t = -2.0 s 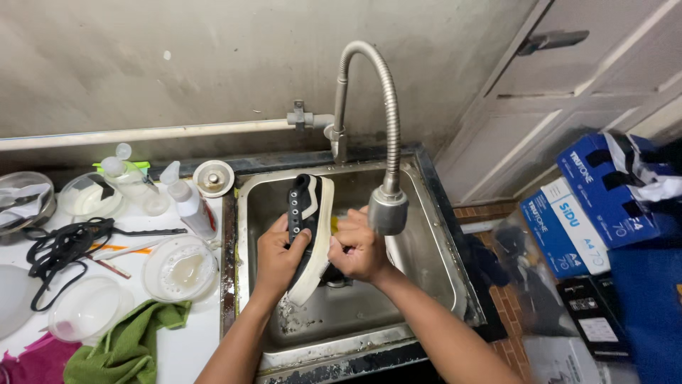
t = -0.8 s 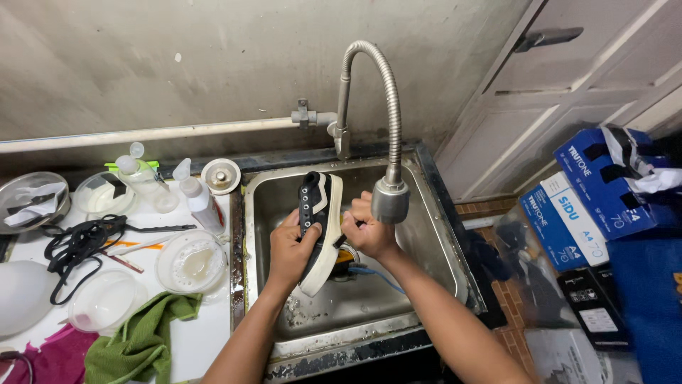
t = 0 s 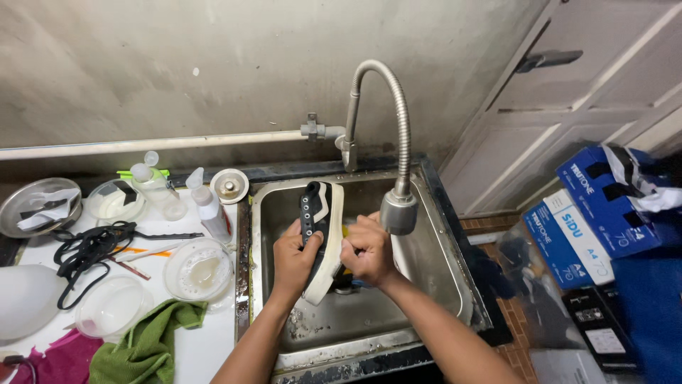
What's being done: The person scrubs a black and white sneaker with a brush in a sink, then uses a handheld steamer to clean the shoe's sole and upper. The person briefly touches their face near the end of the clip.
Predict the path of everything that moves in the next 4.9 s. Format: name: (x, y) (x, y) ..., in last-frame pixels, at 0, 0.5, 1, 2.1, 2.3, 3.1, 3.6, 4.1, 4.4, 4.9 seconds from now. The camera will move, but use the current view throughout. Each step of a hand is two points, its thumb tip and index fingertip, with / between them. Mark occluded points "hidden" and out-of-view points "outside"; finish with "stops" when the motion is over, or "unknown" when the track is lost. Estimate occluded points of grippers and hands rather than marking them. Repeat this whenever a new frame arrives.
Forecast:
black and white sneaker: (323, 239) (321, 238) (317, 240) (310, 231) (306, 234) (303, 235) (302, 235) (301, 232) (303, 235) (310, 238)
black toothbrush: (341, 271) (343, 259) (344, 247) (328, 259) (326, 266) (316, 295) (318, 282) (309, 287) (323, 265) (327, 254)
left hand: (322, 240)/(320, 263) (322, 238)/(323, 262) (318, 242)/(316, 269) (314, 239)/(297, 259) (310, 240)/(296, 260) (317, 246)/(312, 255) (312, 243)/(305, 262) (300, 231)/(284, 253) (303, 238)/(291, 261) (304, 241)/(289, 258)
right hand: (339, 245)/(361, 266) (344, 236)/(363, 254) (351, 227)/(364, 249) (337, 236)/(358, 252) (325, 246)/(342, 264) (311, 270)/(335, 282) (320, 252)/(344, 269) (316, 254)/(339, 273) (333, 239)/(348, 258) (338, 231)/(354, 252)

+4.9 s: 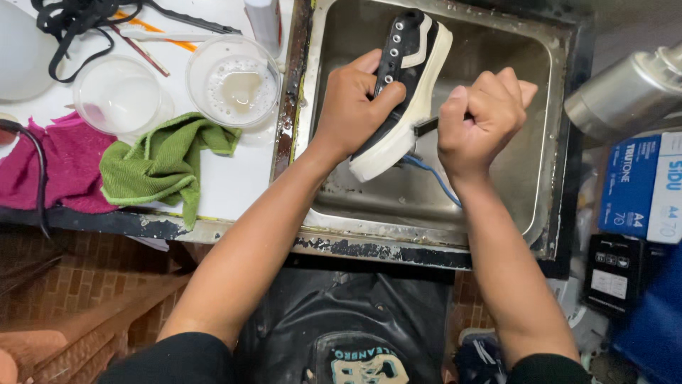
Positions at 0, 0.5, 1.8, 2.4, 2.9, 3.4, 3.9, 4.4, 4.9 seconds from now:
black and white sneaker: (406, 92) (405, 93) (421, 98) (419, 94) (395, 94) (396, 102) (394, 107) (400, 94) (408, 89)
black toothbrush: (427, 126) (412, 144) (404, 160) (420, 150) (408, 156) (419, 136) (420, 142) (415, 153) (410, 164)
left hand: (395, 93)/(367, 111) (398, 98)/(366, 118) (408, 112)/(376, 128) (401, 105)/(372, 122) (398, 91)/(367, 120) (407, 99)/(376, 126) (409, 106)/(383, 132) (398, 97)/(366, 121) (399, 92)/(369, 115)
right hand: (463, 96)/(467, 136) (440, 104)/(449, 143) (425, 116)/(440, 154) (454, 111)/(457, 151) (432, 119)/(448, 154) (445, 105)/(461, 138) (446, 116)/(467, 143) (440, 112)/(452, 151) (433, 126)/(451, 162)

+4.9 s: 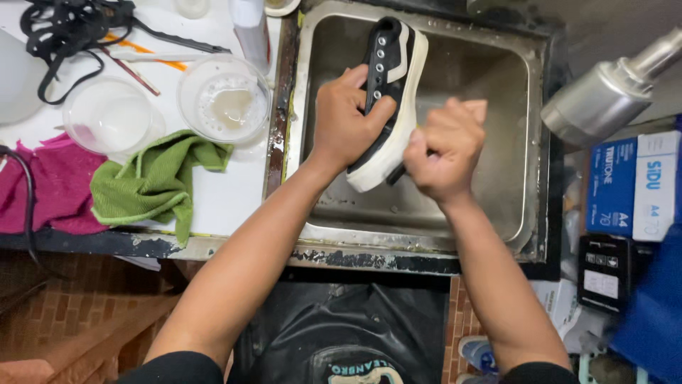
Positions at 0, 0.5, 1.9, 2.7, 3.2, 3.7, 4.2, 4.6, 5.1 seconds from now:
black and white sneaker: (392, 101) (392, 101) (379, 112) (391, 111) (396, 103) (398, 83) (424, 126) (417, 117) (433, 124)
black toothbrush: (397, 173) (421, 126) (410, 138) (404, 150) (446, 76) (534, 50) (619, 5) outside (567, 96)
flexible metal faucet with spray head: (597, 101) (597, 101) (597, 101) (597, 101) (597, 101) (597, 101) (597, 101) (572, 84) (507, 66)
left hand: (384, 105)/(356, 128) (379, 105)/(355, 128) (388, 109)/(360, 136) (392, 115)/(364, 141) (387, 98)/(372, 138) (396, 88)/(401, 72) (416, 135)/(424, 122) (414, 118)/(413, 120) (430, 133)/(430, 132)
right hand: (417, 135)/(437, 169) (451, 96)/(461, 134) (438, 115)/(460, 142) (421, 121)/(444, 153) (413, 101)/(422, 107) (464, 90)/(513, 22) (536, 43)/(517, 21) (603, 105)/(655, 104) (555, 84)/(529, 88)

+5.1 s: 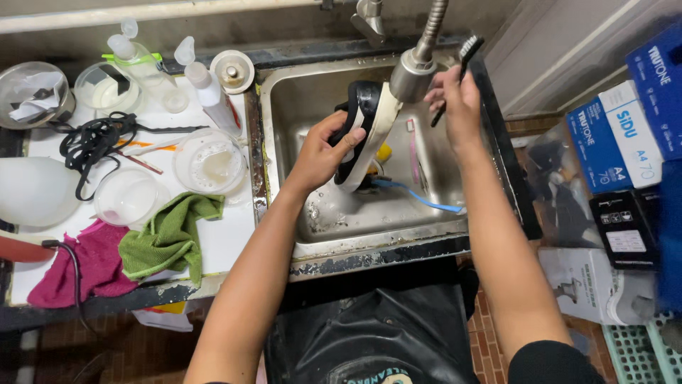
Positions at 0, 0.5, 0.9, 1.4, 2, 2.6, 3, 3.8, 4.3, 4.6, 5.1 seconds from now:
black and white sneaker: (365, 130) (356, 110) (323, 95) (306, 101) (305, 113) (325, 110) (369, 129) (374, 117) (370, 120) (369, 123) (371, 136)
black toothbrush: (456, 80) (449, 86) (386, 138) (395, 133) (410, 125) (409, 180) stops
flexible metal faucet with spray head: (412, 75) (412, 75) (412, 75) (412, 73) (440, 73) (491, 52) stops
orange-handled scrub brush: (370, 174) (370, 174) (370, 174) (370, 174) (370, 174) (370, 174) (370, 174) (361, 176) (359, 192) (355, 193) (339, 197)
left hand: (364, 137)/(367, 137) (346, 110)/(351, 92) (288, 100)/(294, 82) (279, 106)/(282, 85) (292, 107)/(298, 92) (330, 121)/(325, 103) (358, 137)/(369, 171) (348, 212)/(352, 184) (351, 220)/(358, 195) (338, 214)/(343, 196) (350, 188)/(340, 158)
right hand: (455, 75)/(443, 84) (463, 79)/(436, 95) (389, 126)/(388, 144) (403, 80)/(390, 77) (461, 47)/(427, 57) (399, 126)/(404, 135) (395, 130)/(374, 118) (355, 157)/(406, 110) (352, 156)/(402, 114) (355, 160)/(393, 118) (353, 170)/(394, 132)

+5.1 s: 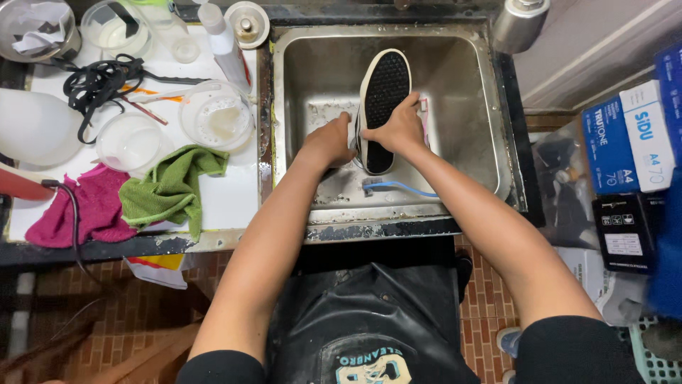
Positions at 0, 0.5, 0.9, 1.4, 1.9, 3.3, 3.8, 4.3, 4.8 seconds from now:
black and white sneaker: (383, 109) (377, 108) (368, 121) stops
orange-handled scrub brush: (343, 169) (325, 170) stops
red handheld steamer with white tank: (28, 143) (28, 143) (28, 143) (28, 143) outside (437, 128) (430, 123) (429, 119) (426, 123)
left hand: (356, 160)/(348, 129) (359, 154)/(352, 122) (335, 146)/(335, 129) outside/(169, 375) outside/(196, 378) outside/(320, 318) (309, 367)/(329, 338) (309, 364)/(329, 340) (299, 361)/(319, 340)
right hand: (360, 142)/(407, 107) (366, 139)/(402, 103) (391, 118)/(397, 122) outside/(24, 168) outside (424, 147)/(432, 165) (414, 134)/(425, 148) (413, 125)/(418, 152) (409, 131)/(418, 156)

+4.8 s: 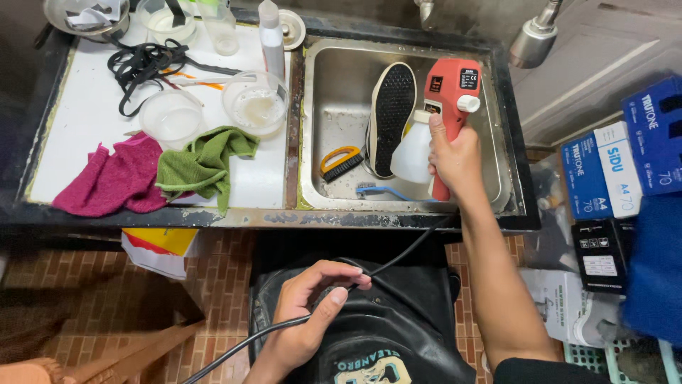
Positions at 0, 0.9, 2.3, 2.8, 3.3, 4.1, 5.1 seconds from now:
red handheld steamer with white tank: (441, 123) (413, 131) (416, 123) (413, 117) (418, 118) (447, 138) (433, 130)
left hand: (344, 295)/(359, 283) (337, 296)/(352, 282) (336, 292)/(350, 278) (327, 288)/(343, 276) (329, 286)/(340, 273) (339, 324)/(356, 306) (335, 303)/(351, 285)
right hand: (434, 120)/(439, 145) (409, 131)/(417, 144) (415, 122)/(418, 150) (411, 116)/(415, 130) (418, 116)/(420, 136) (452, 139)/(446, 152) (437, 126)/(430, 147)

